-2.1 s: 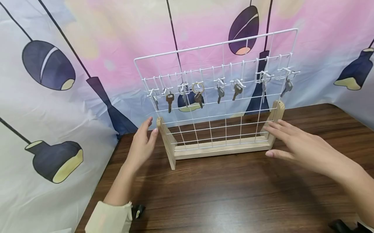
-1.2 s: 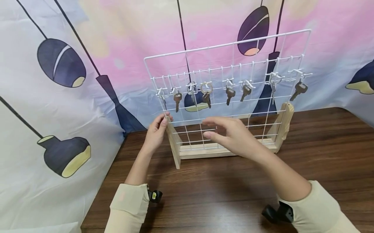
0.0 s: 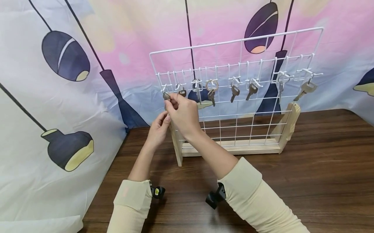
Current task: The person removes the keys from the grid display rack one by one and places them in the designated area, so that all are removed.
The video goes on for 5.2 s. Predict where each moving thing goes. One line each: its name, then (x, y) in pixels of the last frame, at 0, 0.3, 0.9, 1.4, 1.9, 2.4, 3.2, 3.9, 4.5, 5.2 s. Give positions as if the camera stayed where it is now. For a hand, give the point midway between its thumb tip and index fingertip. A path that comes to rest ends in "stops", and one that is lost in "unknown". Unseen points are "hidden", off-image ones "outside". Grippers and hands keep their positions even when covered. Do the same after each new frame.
silver key with ring: (167, 97) (167, 100) (168, 106) (181, 127) (185, 147) (187, 164) (188, 177) stops
right hand: (161, 100) (162, 103) (163, 108) (174, 129) (180, 148) (182, 165) (183, 177) (184, 175) (177, 118) (173, 99)

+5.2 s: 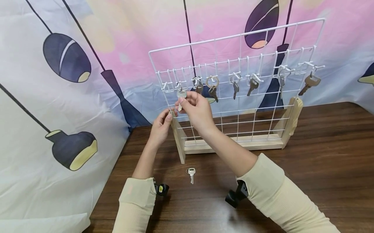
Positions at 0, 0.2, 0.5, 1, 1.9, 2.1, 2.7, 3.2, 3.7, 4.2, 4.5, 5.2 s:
silver key with ring: (181, 97) (180, 101) (177, 104) (179, 95) (197, 108) (201, 115) (204, 135) (204, 150) (202, 157) (202, 166) (202, 170) (201, 173)
right hand: (174, 97) (172, 101) (169, 104) (171, 96) (189, 108) (192, 115) (197, 136) (198, 152) (196, 160) (195, 167) (196, 173) (197, 173)

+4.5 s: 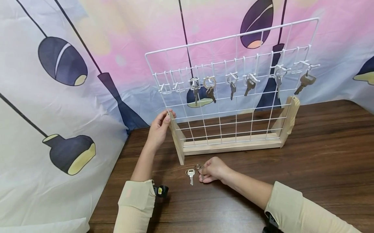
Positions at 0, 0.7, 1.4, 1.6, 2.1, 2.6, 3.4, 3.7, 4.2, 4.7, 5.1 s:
silver key with ring: (196, 92) (196, 92) (196, 92) (196, 92) (196, 92) (197, 90) (197, 92) (197, 93) (200, 94) (204, 104) (207, 120)
right hand: (195, 174) (196, 174) (195, 162) (192, 143) (194, 99) (189, 92) (193, 95) (192, 96) (195, 95) (200, 108) (200, 119)

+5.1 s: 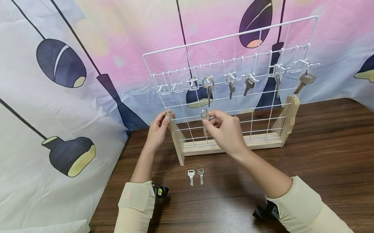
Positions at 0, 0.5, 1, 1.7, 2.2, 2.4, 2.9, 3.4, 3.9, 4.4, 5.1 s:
silver key with ring: (205, 120) (207, 136) (209, 152) (209, 169) stops
right hand: (199, 119) (201, 135) (204, 153) (205, 171) (205, 173) (205, 173) (205, 172) (202, 153) (204, 96) (205, 92) (205, 99)

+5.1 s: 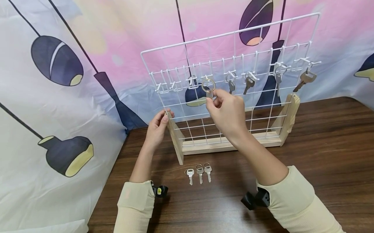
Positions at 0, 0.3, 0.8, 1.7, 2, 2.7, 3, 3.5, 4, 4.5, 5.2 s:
silver key with large ring: (209, 93) (210, 93) (212, 95) (221, 133) (223, 150) (218, 166) (218, 168) stops
right hand: (204, 98) (204, 97) (207, 102) (214, 139) (216, 153) (213, 169) (213, 171) (212, 173) (212, 170) (214, 151) (226, 87)

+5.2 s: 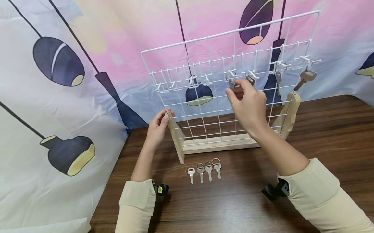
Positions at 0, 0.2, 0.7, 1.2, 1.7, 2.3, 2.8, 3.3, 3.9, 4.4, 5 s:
silver key with small ring: (232, 84) (231, 84) (235, 86) (240, 84) (242, 95) (235, 125) (231, 139) (230, 150) (228, 159) (227, 164) (226, 166)
right hand: (226, 86) (225, 85) (230, 87) (234, 84) (236, 95) (228, 126) (225, 142) (224, 152) (223, 163) (222, 167) (221, 167)

